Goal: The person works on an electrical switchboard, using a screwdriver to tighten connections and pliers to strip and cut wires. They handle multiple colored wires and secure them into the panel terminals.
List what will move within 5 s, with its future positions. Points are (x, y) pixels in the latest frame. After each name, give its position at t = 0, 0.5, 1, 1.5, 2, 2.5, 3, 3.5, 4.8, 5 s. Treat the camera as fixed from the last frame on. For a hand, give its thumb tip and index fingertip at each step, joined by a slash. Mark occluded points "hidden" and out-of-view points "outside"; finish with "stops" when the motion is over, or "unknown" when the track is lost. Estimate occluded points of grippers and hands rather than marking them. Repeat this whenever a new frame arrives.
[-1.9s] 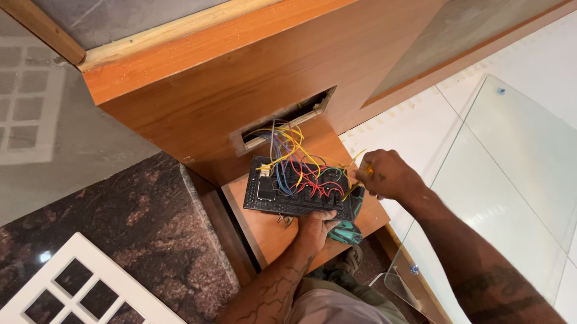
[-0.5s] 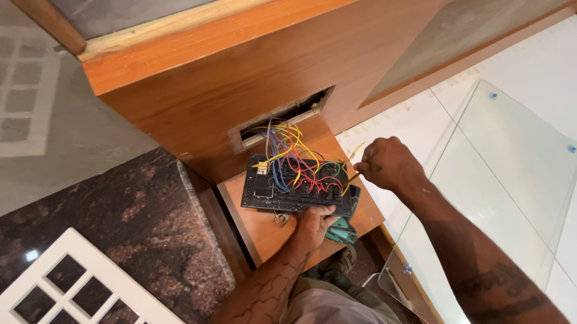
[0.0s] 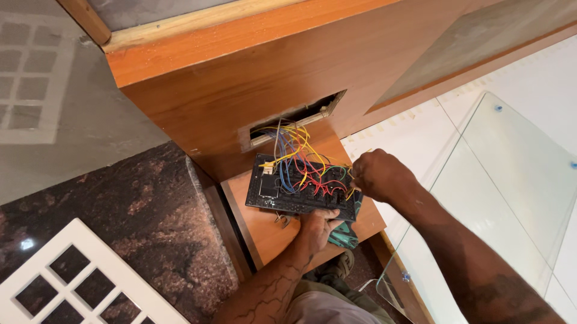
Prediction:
left hand: (335, 210)/(332, 195) (334, 214)/(332, 196) (331, 214)/(328, 199) (332, 211)/(332, 199) (335, 211)/(332, 195) (335, 211)/(331, 195) (336, 208)/(333, 193) (333, 209)/(329, 196) (339, 214)/(339, 201) (341, 215)/(341, 203)

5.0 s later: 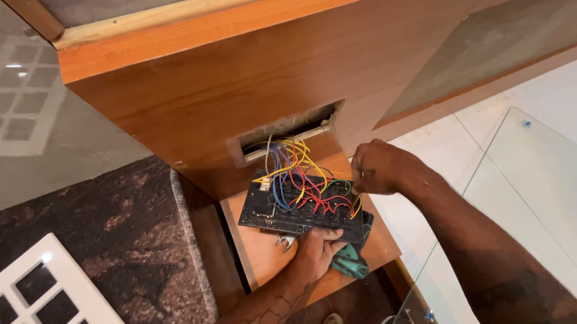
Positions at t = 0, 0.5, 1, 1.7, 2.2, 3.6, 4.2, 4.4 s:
yellow screwdriver: (356, 193) (357, 196) (396, 177) (391, 194) (394, 191) (357, 184) stops
right hand: (354, 192)/(362, 187) (360, 194)/(373, 191) (376, 194)/(386, 200) (374, 208)/(373, 215) (383, 201)/(382, 208) (364, 203)/(360, 206) (357, 204)/(358, 204) (355, 205)/(356, 203)

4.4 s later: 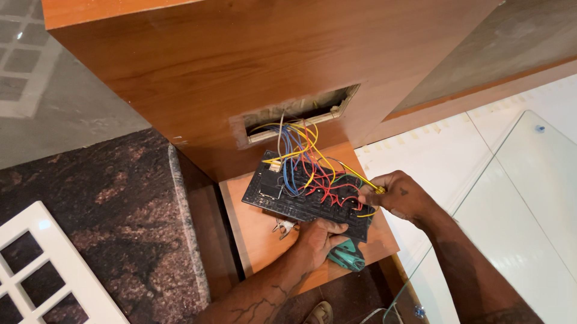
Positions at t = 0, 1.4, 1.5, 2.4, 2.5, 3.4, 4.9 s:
yellow screwdriver: (361, 177) (370, 194) (368, 193) (352, 198) stops
left hand: (343, 225)/(343, 210) (341, 227)/(339, 210) (339, 228)/(338, 209) (337, 230)/(334, 210) (338, 229)/(336, 211) (333, 232)/(332, 216) (334, 228)/(335, 216)
right hand: (359, 201)/(360, 199) (373, 198)/(377, 191) (371, 197)/(375, 190) (351, 192)/(381, 193) (358, 191)/(378, 186) (366, 205)/(362, 190) (356, 197)/(380, 196)

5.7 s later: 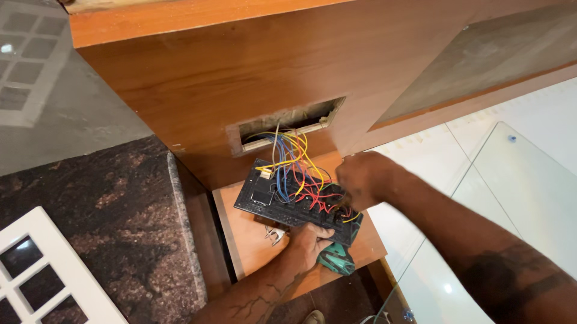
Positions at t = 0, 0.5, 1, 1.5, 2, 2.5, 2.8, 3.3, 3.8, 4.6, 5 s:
black switchboard panel: (298, 202) (298, 201) (297, 201) (297, 201) (297, 199) (297, 200) (299, 200) (301, 201) (307, 189) (303, 183) (303, 183)
yellow screwdriver: (343, 202) (342, 197) (340, 197) (341, 197) (343, 200) (348, 198) (347, 196) (352, 190) (384, 168) (354, 171) (346, 174)
left hand: (327, 232)/(325, 215) (329, 229)/(325, 214) (328, 230)/(326, 213) (329, 229)/(327, 214) (328, 228)/(328, 217) (328, 227)/(328, 214) (330, 227)/(328, 211) (330, 231)/(331, 212) (334, 221)/(337, 213) (332, 208)/(325, 194) (334, 207)/(325, 193)
right hand: (352, 202)/(359, 190) (347, 188)/(352, 187) (345, 199)/(344, 190) (346, 194)/(350, 189) (350, 194)/(363, 194) (350, 190)/(373, 198) (354, 187)/(373, 191) (355, 197)/(358, 189) (373, 188)/(379, 193) (351, 179)/(357, 189) (345, 185)/(348, 189)

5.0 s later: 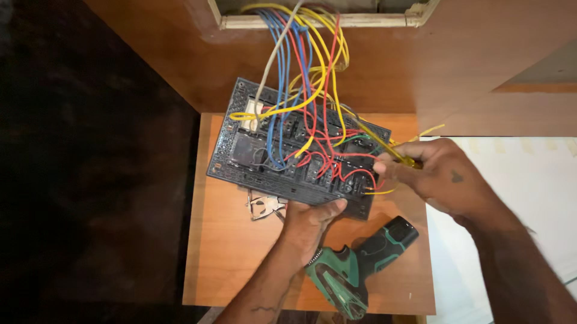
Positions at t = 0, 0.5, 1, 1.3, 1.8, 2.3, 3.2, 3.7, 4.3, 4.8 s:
black switchboard panel: (299, 148) (286, 146) (296, 147) (304, 147) (290, 162) (289, 161) (283, 165) (284, 165) (284, 162) (277, 165)
yellow screwdriver: (386, 146) (377, 147) (374, 154) (381, 155) (368, 164) (372, 159) (360, 140) (349, 140) (409, 156) (365, 230)
long red wire: (326, 131) (304, 131) (303, 131) (307, 129) (292, 149) (292, 149) (295, 145) (299, 143) (290, 144) (290, 144)
left hand: (345, 205)/(337, 174) (325, 199)/(321, 192) (310, 226)/(302, 212) (310, 190)/(309, 184) (284, 208)/(283, 194) (284, 204)/(284, 194) (281, 209)/(280, 198) (283, 208)/(282, 194) (284, 207)/(280, 199) (282, 207)/(278, 201)
right hand: (377, 168)/(382, 178) (371, 168)/(376, 175) (369, 175)/(381, 182) (376, 181)/(378, 184) (363, 186)/(377, 193) (368, 185)/(385, 192) (375, 156)/(378, 151) (361, 155)/(362, 142) (400, 178)/(406, 152) (359, 233)/(365, 217)

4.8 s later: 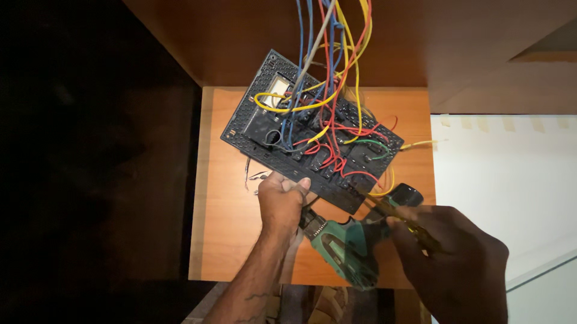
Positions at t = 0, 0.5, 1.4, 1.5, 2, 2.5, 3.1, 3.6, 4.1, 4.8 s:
black switchboard panel: (312, 135) (312, 135) (312, 133) (312, 133) (312, 135) (312, 134) (314, 138) (306, 141) (323, 132) (323, 132)
yellow screwdriver: (402, 221) (390, 212) (363, 155) (360, 162) (359, 158) (344, 170) (402, 224) (454, 245) (445, 217) (321, 201)
red-handled pliers: (259, 180) (259, 180) (259, 180) (259, 180) (259, 180) (259, 180) (259, 180) (259, 180) (289, 199) (263, 216)
short red wire: (362, 173) (362, 173) (357, 171) (356, 171) (356, 192) (364, 215) (373, 236) (394, 227) (422, 214) hidden
left hand: (308, 180)/(305, 173) (311, 179)/(303, 180) (312, 181)/(308, 170) (311, 182)/(307, 172) (327, 181)/(311, 184) (322, 185)/(308, 185) (325, 186)/(308, 191) (318, 192)/(305, 197) (267, 211)/(277, 180) (231, 261)/(230, 225)
right hand: (394, 223)/(404, 208) (388, 218)/(386, 198) (366, 170)/(378, 172) (366, 176)/(376, 180) (354, 183)/(367, 198) (331, 193)/(328, 201) (393, 257)/(392, 266) (420, 246)/(407, 254) (421, 227)/(411, 235) (335, 208)/(336, 201)

